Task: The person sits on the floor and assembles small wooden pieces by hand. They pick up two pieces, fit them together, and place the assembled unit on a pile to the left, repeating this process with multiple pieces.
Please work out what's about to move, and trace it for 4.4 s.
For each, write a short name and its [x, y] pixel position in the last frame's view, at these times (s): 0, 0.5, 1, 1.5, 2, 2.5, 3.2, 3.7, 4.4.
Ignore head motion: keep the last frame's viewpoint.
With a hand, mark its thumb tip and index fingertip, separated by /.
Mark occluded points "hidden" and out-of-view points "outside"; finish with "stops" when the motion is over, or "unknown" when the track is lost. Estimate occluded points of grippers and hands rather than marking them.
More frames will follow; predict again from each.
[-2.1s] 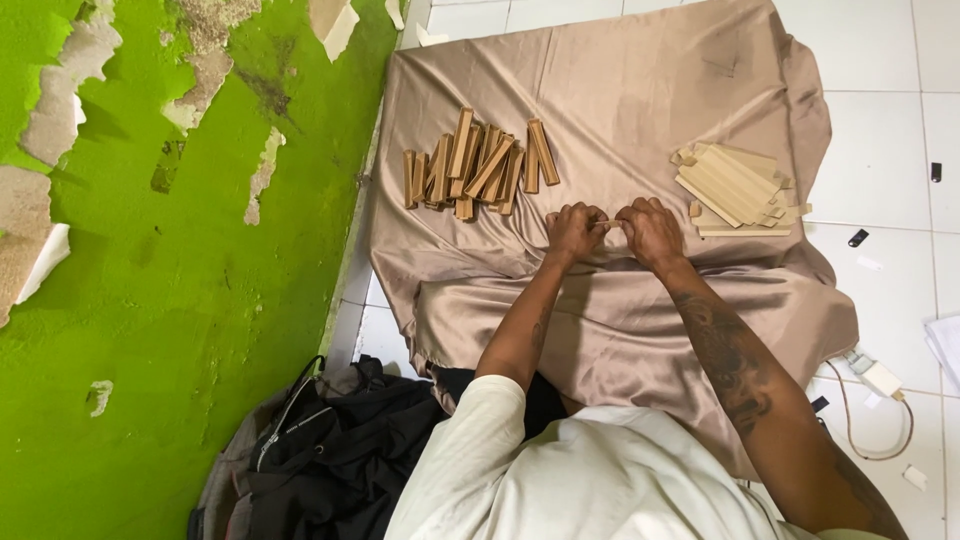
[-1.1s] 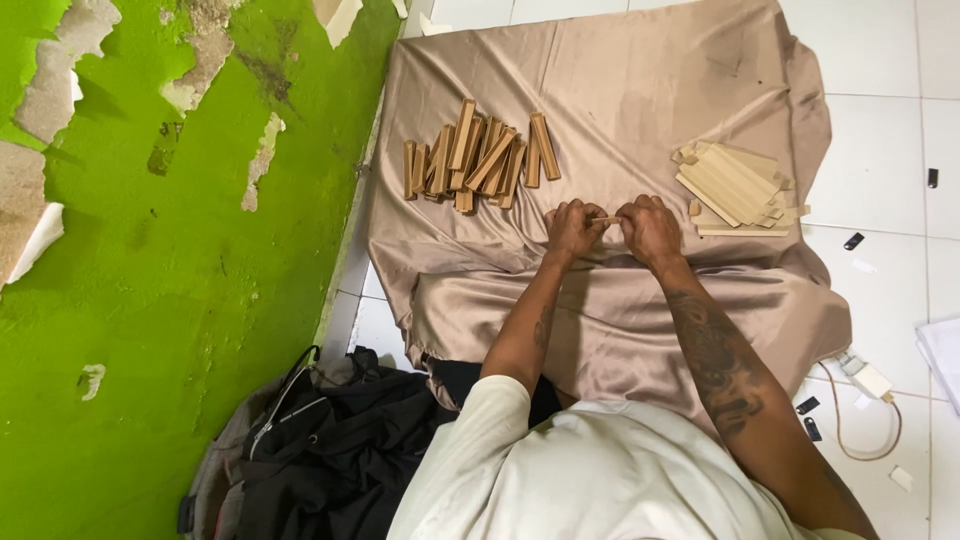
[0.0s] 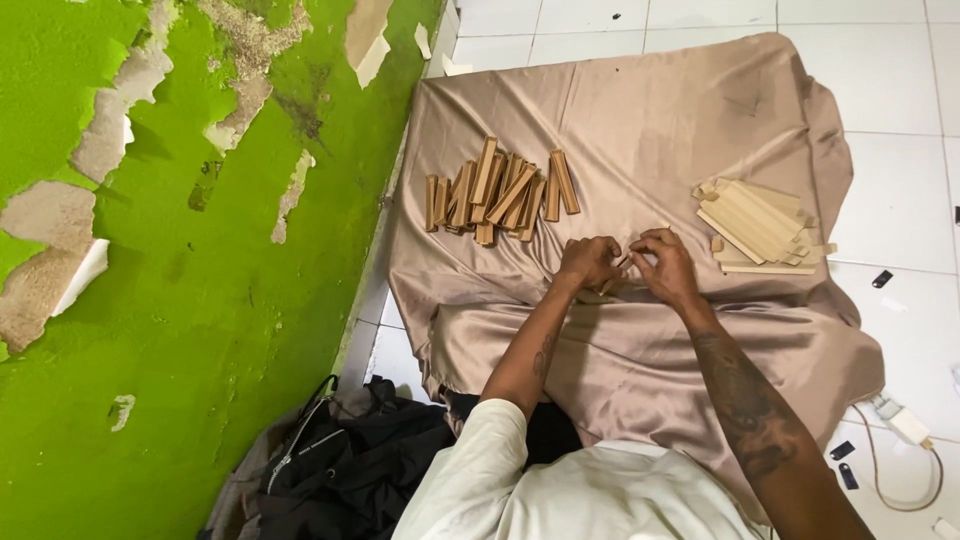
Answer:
tan cardboard box blank: [619, 267] [617, 263] [622, 249] [619, 248] [621, 246] [625, 249] [627, 246] [635, 232] [637, 228]
left hand: [620, 272]/[617, 259] [619, 261]/[618, 255] [607, 257]/[616, 242] [613, 255]/[617, 253] [613, 250]/[617, 248] [610, 288]/[614, 259] [623, 288]/[620, 256] [631, 276]/[634, 249] [629, 270]/[629, 260]
right hand: [632, 256]/[631, 249] [626, 250]/[626, 235] [623, 289]/[631, 258] [618, 295]/[626, 251] [618, 298]/[626, 254] [617, 302]/[629, 260] [630, 299]/[625, 253] [643, 277]/[640, 241] [646, 274]/[653, 267]

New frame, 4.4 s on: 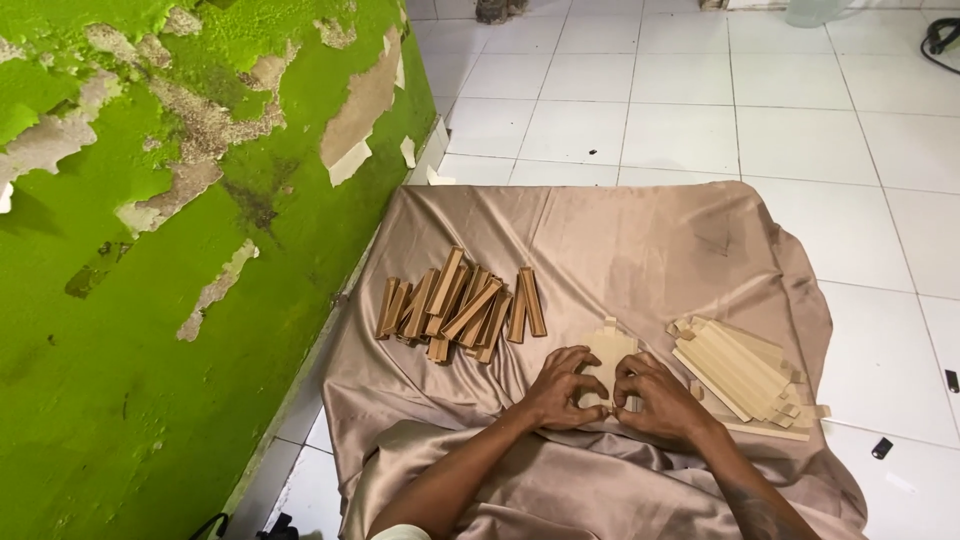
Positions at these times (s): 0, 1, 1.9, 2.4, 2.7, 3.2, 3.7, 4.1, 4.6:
tan cardboard box blank: [609, 364] [609, 365] [608, 380] [605, 395] [605, 397] [603, 400] [603, 391] stops
left hand: [600, 413]/[600, 400] [608, 420]/[602, 403] [595, 402]/[599, 385] [592, 410]/[594, 343] [592, 410]/[593, 352] [597, 403]/[589, 362] [595, 396]/[597, 348] [595, 396]/[589, 346] [599, 394]/[595, 353]
right hand: [620, 420]/[627, 412] [616, 419]/[625, 415] [621, 405]/[615, 398] [601, 385]/[603, 344] [602, 376]/[602, 359] [597, 373]/[595, 350] [598, 363]/[595, 344] [602, 350]/[600, 347] [614, 358]/[606, 354]

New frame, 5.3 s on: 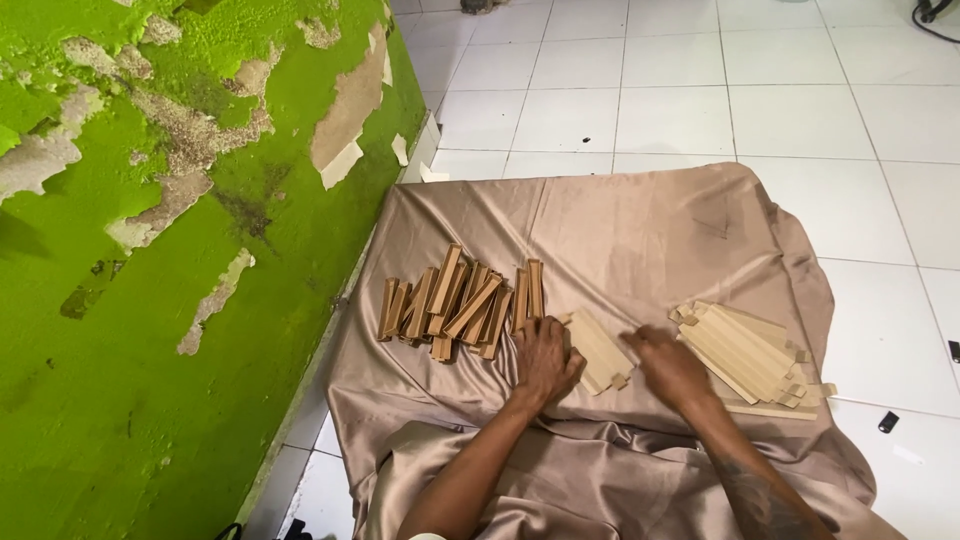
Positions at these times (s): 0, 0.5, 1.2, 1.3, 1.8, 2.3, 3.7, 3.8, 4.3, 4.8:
left hand: [572, 354]/[563, 335] [566, 344]/[549, 336] [576, 346]/[569, 342] [579, 350]/[573, 347] [585, 367]/[576, 352] [572, 354]/[572, 350] [583, 356]/[581, 350] [584, 356]/[578, 353] stops
right hand: [643, 371]/[623, 345] [644, 357]/[642, 335] [633, 349]/[631, 347] [634, 348]/[630, 347] [620, 379]/[627, 350] [632, 356]/[626, 356] [617, 355]/[618, 355] [615, 356]/[616, 355] [615, 359]/[618, 364] [618, 365]/[618, 362]

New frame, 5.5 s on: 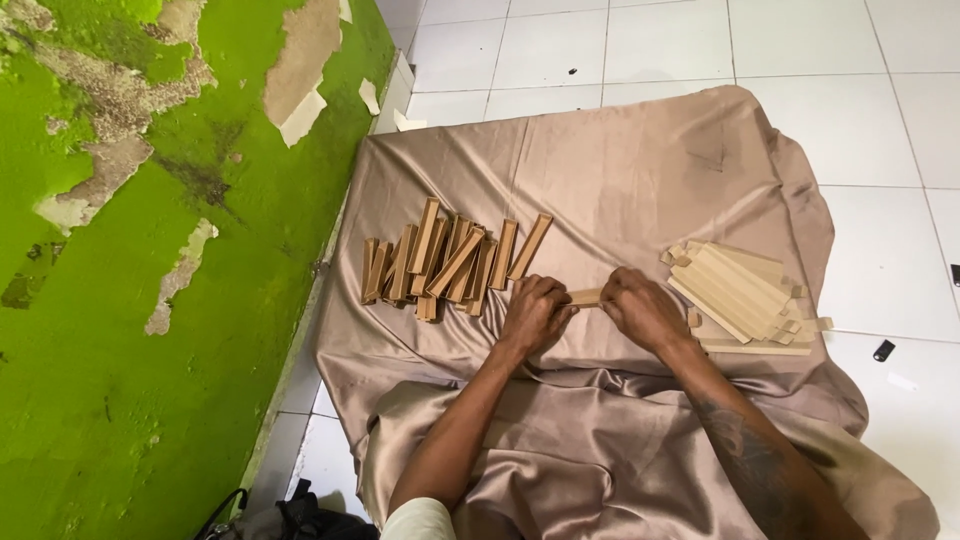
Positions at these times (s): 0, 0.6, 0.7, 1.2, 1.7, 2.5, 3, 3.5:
right hand: [603, 309]/[607, 307] [613, 304]/[616, 296] [614, 302]/[615, 286] [621, 302]/[617, 284] [621, 304]/[616, 281] [612, 300]/[616, 282] [624, 271]/[624, 263] [602, 281]/[615, 276]

